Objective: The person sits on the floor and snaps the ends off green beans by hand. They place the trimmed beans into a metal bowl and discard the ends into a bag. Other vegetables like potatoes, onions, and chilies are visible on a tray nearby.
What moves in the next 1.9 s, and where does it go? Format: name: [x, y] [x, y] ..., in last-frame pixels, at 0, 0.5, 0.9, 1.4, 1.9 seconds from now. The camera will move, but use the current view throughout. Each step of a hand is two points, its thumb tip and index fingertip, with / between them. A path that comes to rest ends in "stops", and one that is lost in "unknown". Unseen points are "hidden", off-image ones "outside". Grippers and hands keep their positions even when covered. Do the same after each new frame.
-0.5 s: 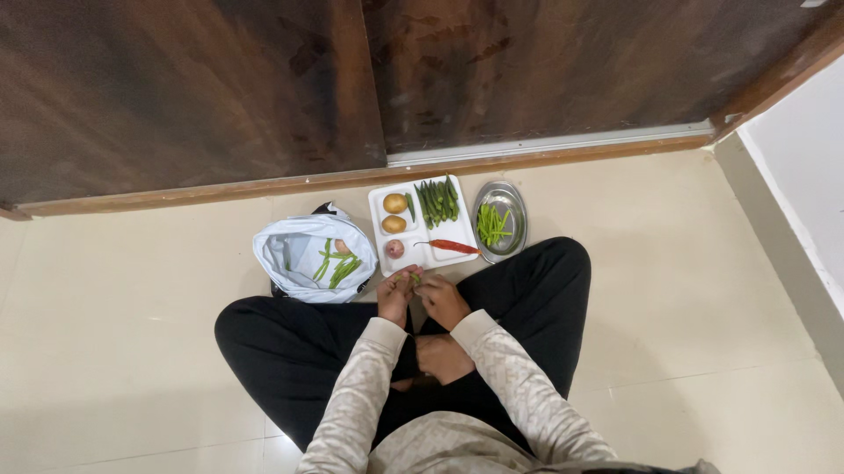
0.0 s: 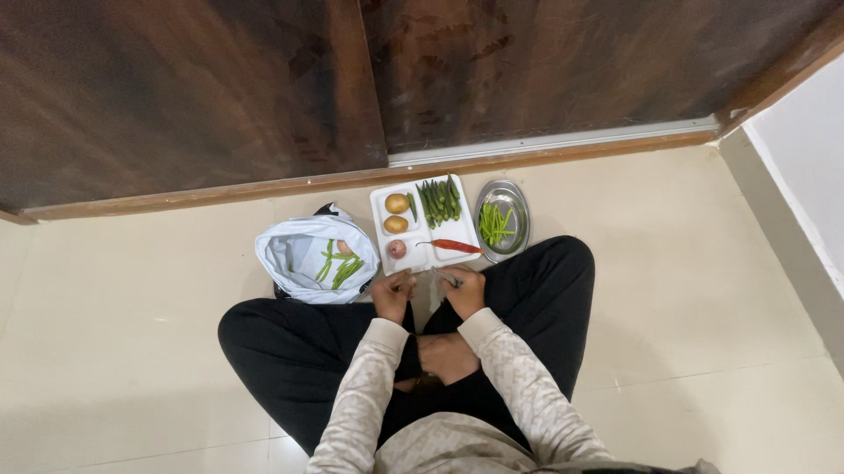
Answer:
green bean: [404, 286] [401, 282] [412, 276] [422, 284] [419, 286]
right hand: [442, 278]/[440, 267] [438, 281]/[436, 270] [439, 279]/[437, 268] [434, 279]/[429, 270] [432, 285]/[423, 273]

